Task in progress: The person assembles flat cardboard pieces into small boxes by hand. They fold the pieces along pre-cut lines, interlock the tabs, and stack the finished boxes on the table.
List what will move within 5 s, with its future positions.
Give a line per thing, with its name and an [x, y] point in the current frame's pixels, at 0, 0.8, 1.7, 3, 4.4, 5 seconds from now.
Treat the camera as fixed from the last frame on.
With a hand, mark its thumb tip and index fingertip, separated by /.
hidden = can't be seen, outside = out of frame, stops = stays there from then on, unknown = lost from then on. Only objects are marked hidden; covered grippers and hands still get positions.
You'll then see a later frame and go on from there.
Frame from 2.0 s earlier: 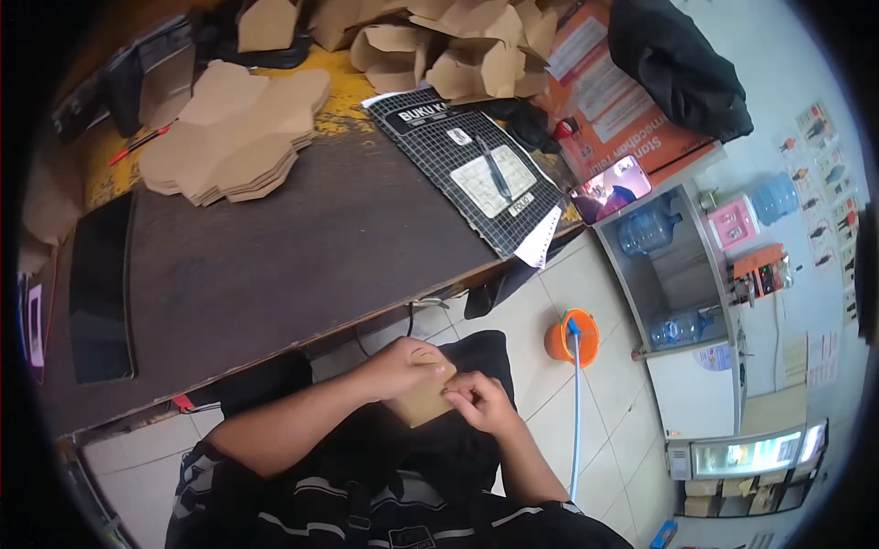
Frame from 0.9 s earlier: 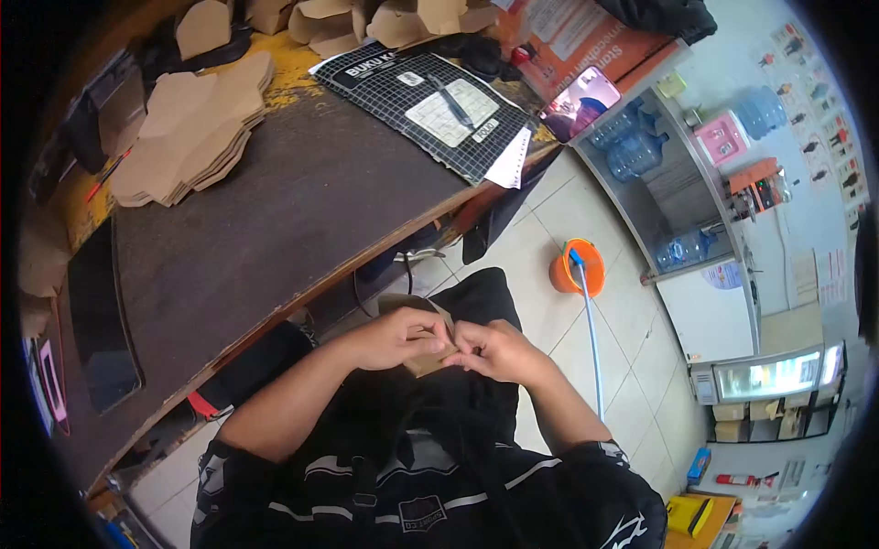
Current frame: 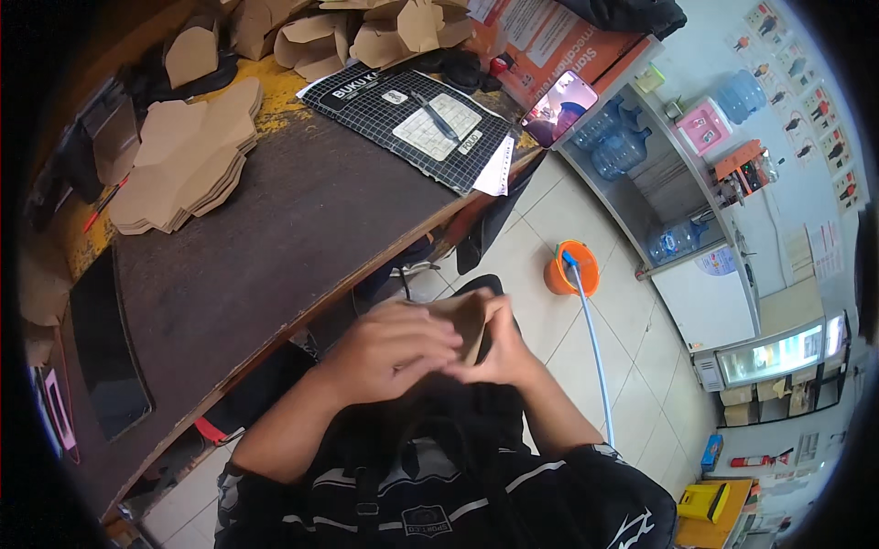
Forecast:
brown cardboard box: [460, 327] [275, 245] hidden hidden hidden hidden
brown cardboard box: hidden hidden hidden [428, 315] [413, 304] [414, 314]
left hand: [441, 358]/[442, 351] [263, 378]/[200, 340] [203, 191]/[206, 153] [436, 295]/[436, 276] [430, 318]/[426, 317] [399, 292]/[409, 292]
right hand: [445, 370]/[480, 315] [354, 242]/[334, 172] [389, 264]/[398, 253] [463, 294]/[470, 291] [442, 332]/[452, 326] [417, 350]/[427, 312]

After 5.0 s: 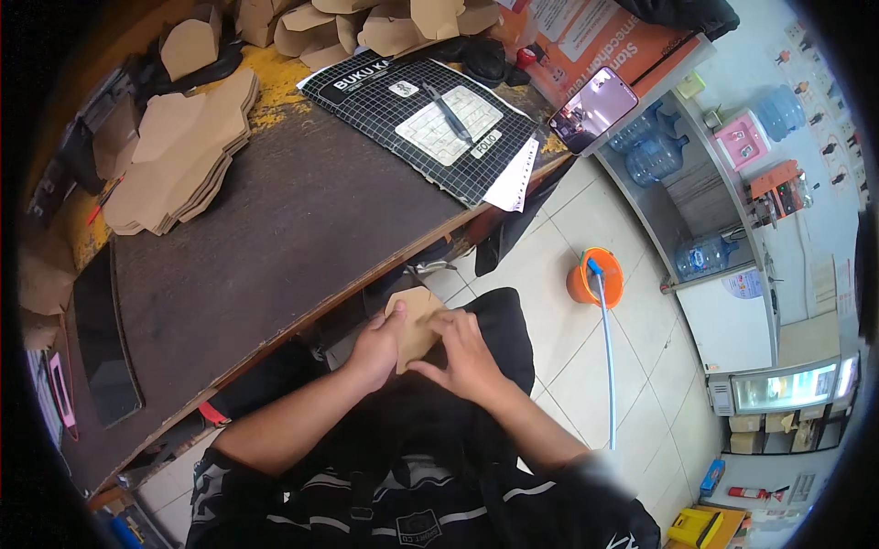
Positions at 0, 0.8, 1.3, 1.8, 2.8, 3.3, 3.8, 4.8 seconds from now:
brown cardboard box: [415, 327] [420, 312] [423, 310] [428, 313] [451, 332] [453, 317] [458, 346] [442, 337]
left hand: [400, 302]/[414, 301] [427, 316]/[424, 296] [423, 315]/[430, 302] [427, 319]/[440, 308] [440, 383]/[449, 362] [438, 377]/[462, 352] [449, 367]/[464, 337] [438, 346]/[450, 322]
right hand: [415, 364]/[427, 327] [435, 328]/[446, 330] [438, 324]/[450, 327] [448, 320]/[460, 326] [513, 321]/[468, 295] [533, 370]/[536, 311] [485, 402]/[495, 381] [455, 358]/[479, 344]

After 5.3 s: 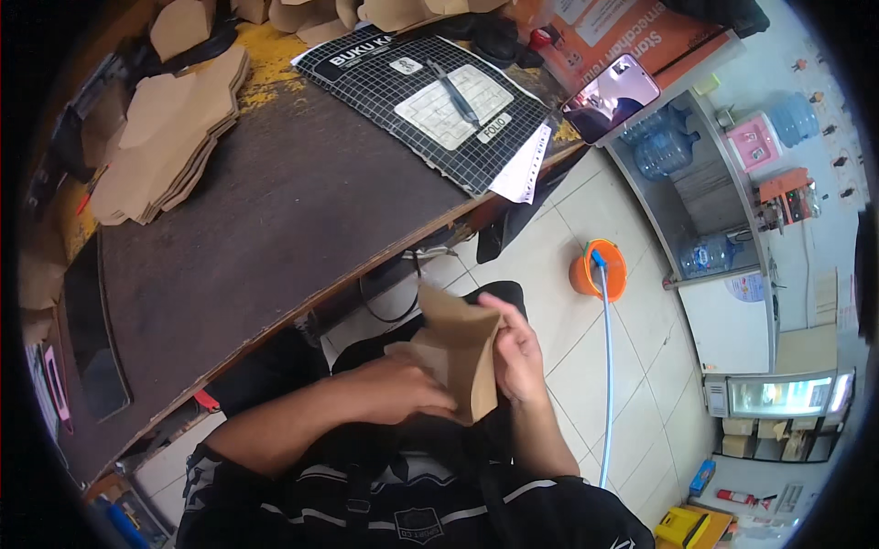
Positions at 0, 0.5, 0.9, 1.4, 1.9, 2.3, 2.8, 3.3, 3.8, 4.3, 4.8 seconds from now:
brown cardboard box: [453, 353] [456, 378] [419, 315] [413, 297] [415, 304] [430, 310] [410, 329] [416, 347] [417, 344] [416, 347] [429, 366]
left hand: [430, 408]/[457, 408] [424, 408]/[441, 390] [422, 327]/[431, 303] [417, 316]/[418, 291] [425, 315]/[430, 298] [438, 335]/[444, 307] [421, 318]/[425, 300] [428, 329]/[430, 310] [431, 324]/[435, 324] [427, 320]/[437, 328] [431, 346]/[441, 352]
right hand: [500, 338]/[480, 304] [480, 348]/[481, 345] [427, 372]/[444, 357] [433, 330]/[447, 336] [438, 331]/[451, 335] [455, 319]/[466, 288] [436, 322]/[433, 310] [440, 333]/[453, 332] [447, 343]/[450, 336] [441, 343]/[451, 330] [436, 372]/[463, 331]

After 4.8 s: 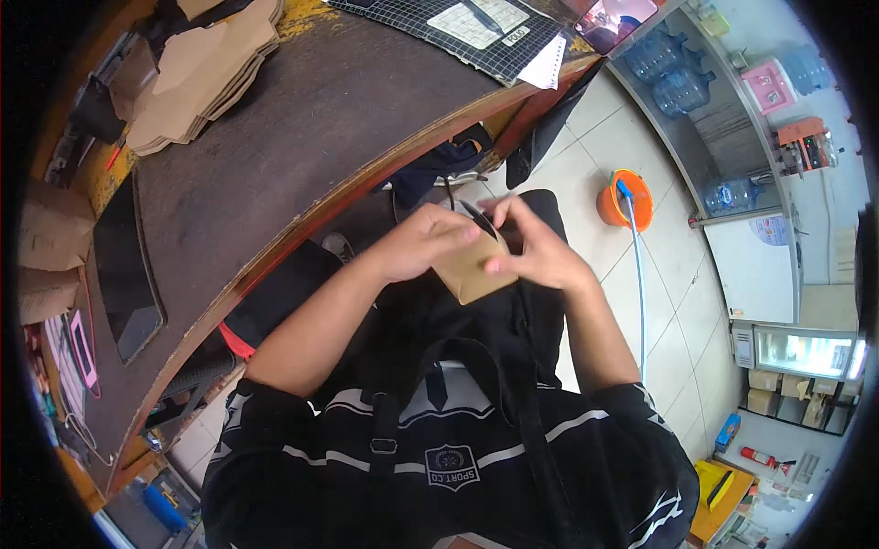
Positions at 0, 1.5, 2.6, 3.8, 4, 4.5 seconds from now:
brown cardboard box: [472, 258] hidden outside stops
left hand: [475, 232]/[484, 243] [309, 250]/[249, 189] [208, 96]/[206, 95] [208, 94]/[200, 97] [204, 96]/[196, 98] [196, 99]/[189, 98]
right hand: [480, 262]/[503, 222] outside [557, 25]/[599, 15] [630, 35]/[629, 35] [627, 32]/[626, 34] [634, 40]/[633, 41]

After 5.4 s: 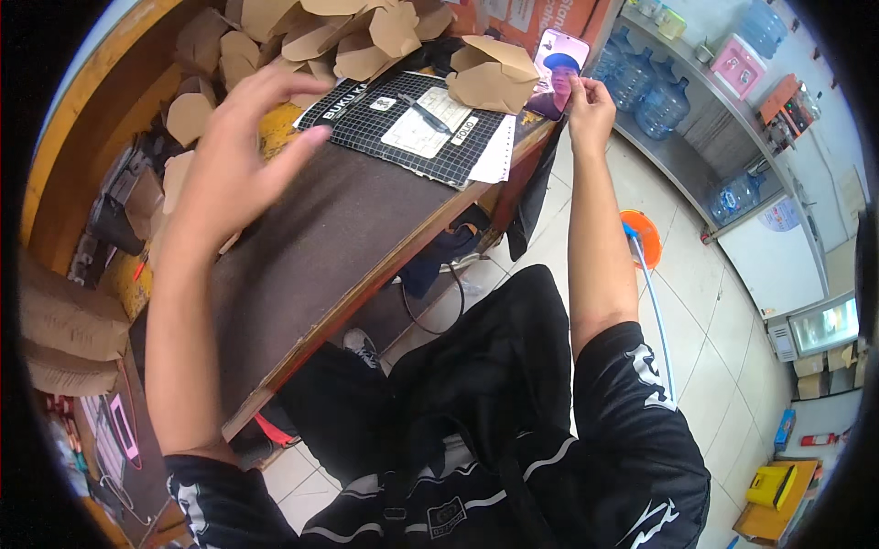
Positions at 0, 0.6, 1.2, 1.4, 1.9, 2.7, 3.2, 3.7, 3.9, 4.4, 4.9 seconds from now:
brown cardboard box: [492, 75] [492, 75] [492, 75] [492, 75] [492, 75] [479, 82] [359, 11] [341, 18] stops
brown cardboard box blank: hidden hidden hidden hidden hidden hidden hidden hidden [194, 188] [178, 204] [458, 343]
smartphone with lit screen: [556, 73] [563, 54] [537, 67] [528, 63] [545, 68] [554, 68] stops
left hand: [310, 132]/[311, 90] [563, 68]/[563, 39] [533, 32]/[526, 10] [537, 33]/[531, 23] [536, 46]/[532, 39] [505, 107]/[481, 45] [361, 42]/[337, 2] [221, 255]/[213, 217] [231, 238]/[226, 201] [175, 209]/[163, 206] [443, 319]/[450, 275]
right hand: [569, 78]/[569, 83] [554, 69]/[554, 74] [549, 72]/[549, 81] [556, 73]/[558, 81] [564, 72]/[565, 76] [505, 138]/[538, 105] [466, 32]/[487, 7] [498, 62]/[506, 42] [533, 185]/[530, 151] [537, 305]/[538, 265] [484, 292]/[491, 279]

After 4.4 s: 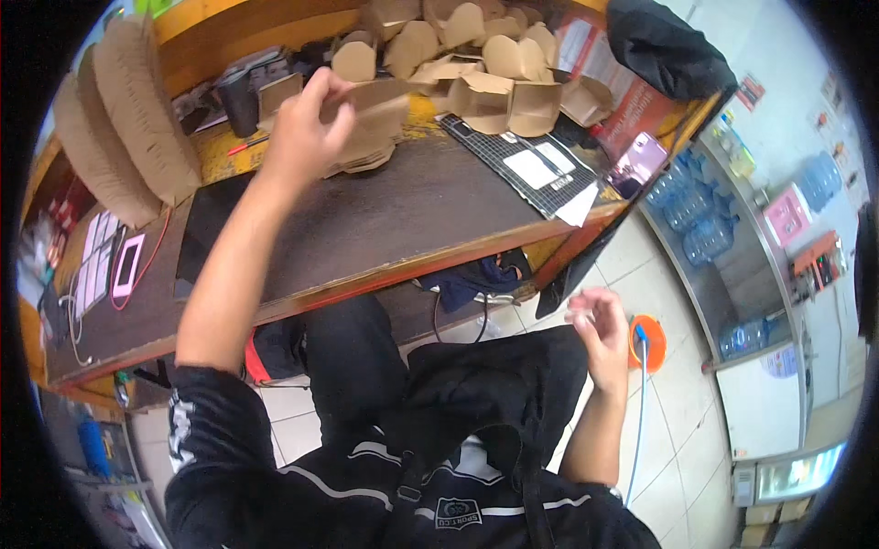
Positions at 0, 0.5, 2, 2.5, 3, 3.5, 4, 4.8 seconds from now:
brown cardboard box blank: [360, 110] [506, 324] [471, 344] [475, 324] [480, 315] [484, 307] [507, 325] [492, 305]
left hand: [356, 111]/[346, 103] [506, 299]/[519, 273] [488, 323]/[488, 329] [477, 290]/[488, 299] [488, 309]/[492, 301] [491, 307]/[492, 294] [502, 347]/[510, 331] [496, 310]/[500, 301]
right hand: [575, 318]/[584, 290] [542, 293]/[549, 286] [494, 345]/[501, 340] [493, 326]/[511, 324] [489, 332]/[488, 328] [497, 319]/[507, 329] [546, 327]/[535, 304] [498, 339]/[505, 334]

